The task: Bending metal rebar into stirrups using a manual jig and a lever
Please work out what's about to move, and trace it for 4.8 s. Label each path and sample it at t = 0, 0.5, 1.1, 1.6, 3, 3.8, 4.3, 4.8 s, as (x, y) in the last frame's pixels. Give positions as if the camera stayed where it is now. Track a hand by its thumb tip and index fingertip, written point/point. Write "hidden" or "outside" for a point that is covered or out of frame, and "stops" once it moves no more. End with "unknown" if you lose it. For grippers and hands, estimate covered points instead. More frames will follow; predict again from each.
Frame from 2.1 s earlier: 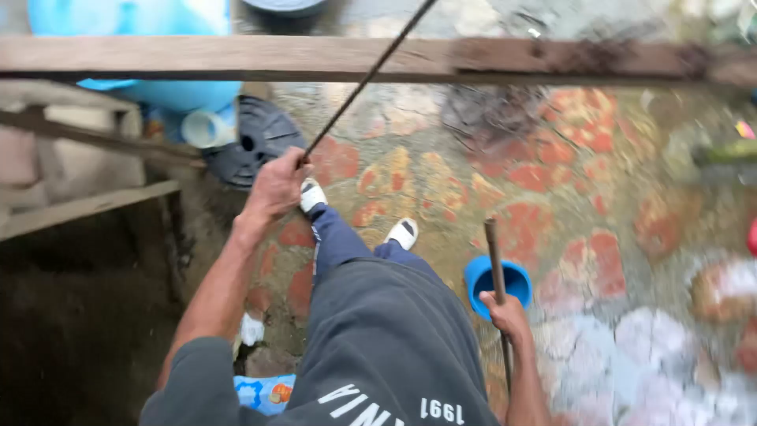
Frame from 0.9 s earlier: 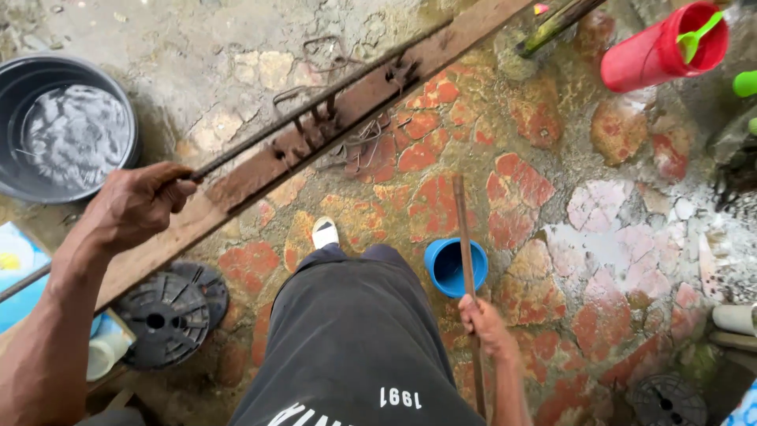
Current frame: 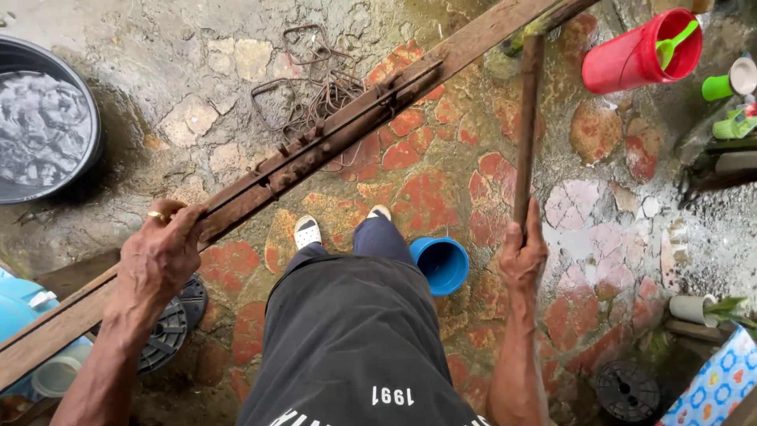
ribbed steel rebar rod: (219, 205) (233, 203) (333, 154) (289, 179) (292, 163) (282, 170) stops
rusty metal pipe lever: (522, 201) (534, 140) (544, 118) (553, 109) (602, 6) outside outside outside
left hand: (201, 228)/(204, 210) (199, 228)/(215, 207) (313, 141)/(319, 151) (371, 120)/(358, 116) (353, 112)/(358, 115) (349, 116)/(355, 119) (347, 121)/(356, 117) (350, 116)/(357, 117)
right hand: (518, 225)/(537, 200) (523, 143)/(523, 110) (538, 124)/(525, 93) (550, 114)/(537, 87) (604, 16)/(594, 0) outside outside (539, 7)/outside

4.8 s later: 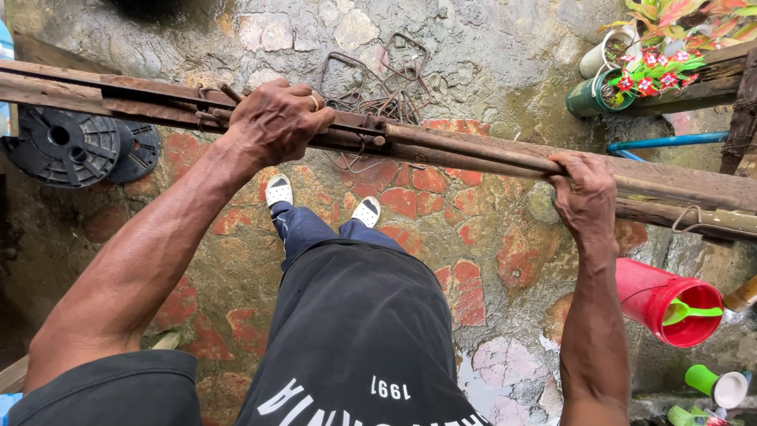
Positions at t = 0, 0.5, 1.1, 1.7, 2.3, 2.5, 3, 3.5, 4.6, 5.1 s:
ribbed steel rebar rod: (195, 102) (192, 100) (198, 103) (202, 106) (195, 105) (189, 105) (190, 103) (186, 104) (176, 108) (133, 68)
rusty metal pipe lever: (562, 169) (566, 169) (562, 173) (550, 176) (555, 179) (552, 178) (554, 184) (555, 180) hidden hidden
left hand: (310, 115)/(315, 122) (309, 117)/(316, 122) (308, 115)/(312, 124) (307, 118)/(306, 125) (301, 119)/(307, 124) (302, 119)/(307, 124) (309, 119)/(310, 123) (315, 121)/(312, 121) (108, 151)/(101, 57) (66, 126)/(50, 74)
right hand: (551, 173)/(551, 159) (560, 188)/(590, 145) (648, 201)/(669, 168) (648, 208)/(665, 204) (644, 204)/(656, 223) (651, 220)/(649, 214) (636, 207)/(655, 206) (645, 220)/(649, 225) unknown

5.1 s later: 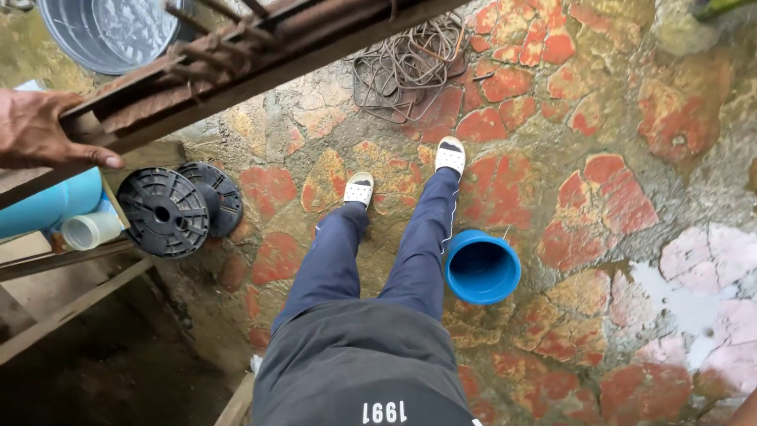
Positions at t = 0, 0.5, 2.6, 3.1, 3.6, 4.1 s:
ribbed steel rebar rod: (148, 80) (138, 76) (116, 99) (138, 88) (145, 95) (127, 92)
rusty metal pipe lever: hidden hidden (466, 257) (356, 239) (255, 195) (298, 189)
left hand: (123, 163)/(94, 125) (130, 150)/(83, 116) (151, 149)/(114, 106) (142, 143)/(93, 111) (145, 140)/(107, 105) (140, 140)/(97, 107)

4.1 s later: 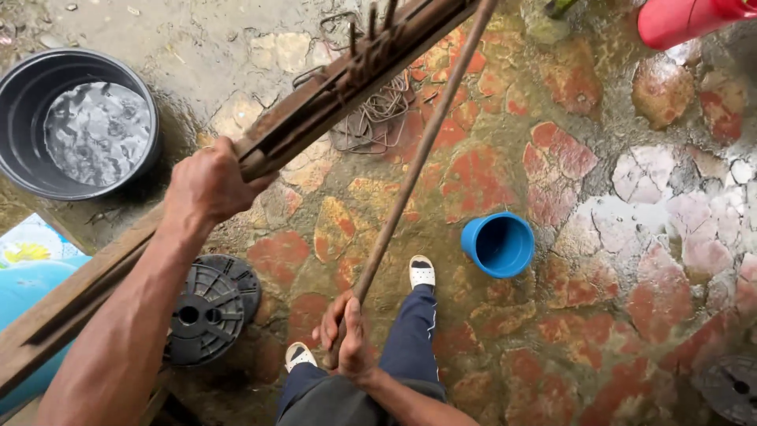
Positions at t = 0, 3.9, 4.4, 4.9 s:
ribbed steel rebar rod: (260, 142) (340, 245) (316, 244) (358, 262)
rusty metal pipe lever: (414, 172) (589, 119) (540, 123) (578, 107)
right hand: (357, 300)/(338, 311) (585, 100)/(605, 118) (526, 112)/(565, 119) (560, 104)/(600, 101)

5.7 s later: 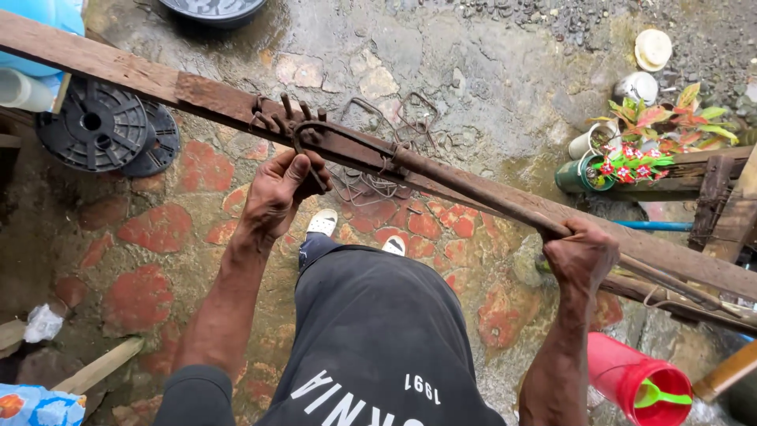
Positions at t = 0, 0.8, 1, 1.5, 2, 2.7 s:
ribbed steel rebar rod: (361, 140) (371, 148) stops
rusty metal pipe lever: (562, 231) (579, 236) (578, 231) (572, 228) (553, 219) (537, 206)
left hand: (306, 160)/(320, 163) (305, 160)/(317, 166) (310, 160)/(320, 166) (313, 152)/(323, 162) (321, 151)/(327, 160) (275, 131)/(266, 157)
right hand: (553, 238)/(560, 241) (576, 241)/(571, 234) (567, 234)/(572, 237) (568, 231)/(566, 232) (510, 218)/(532, 194) (479, 198)/(485, 180)

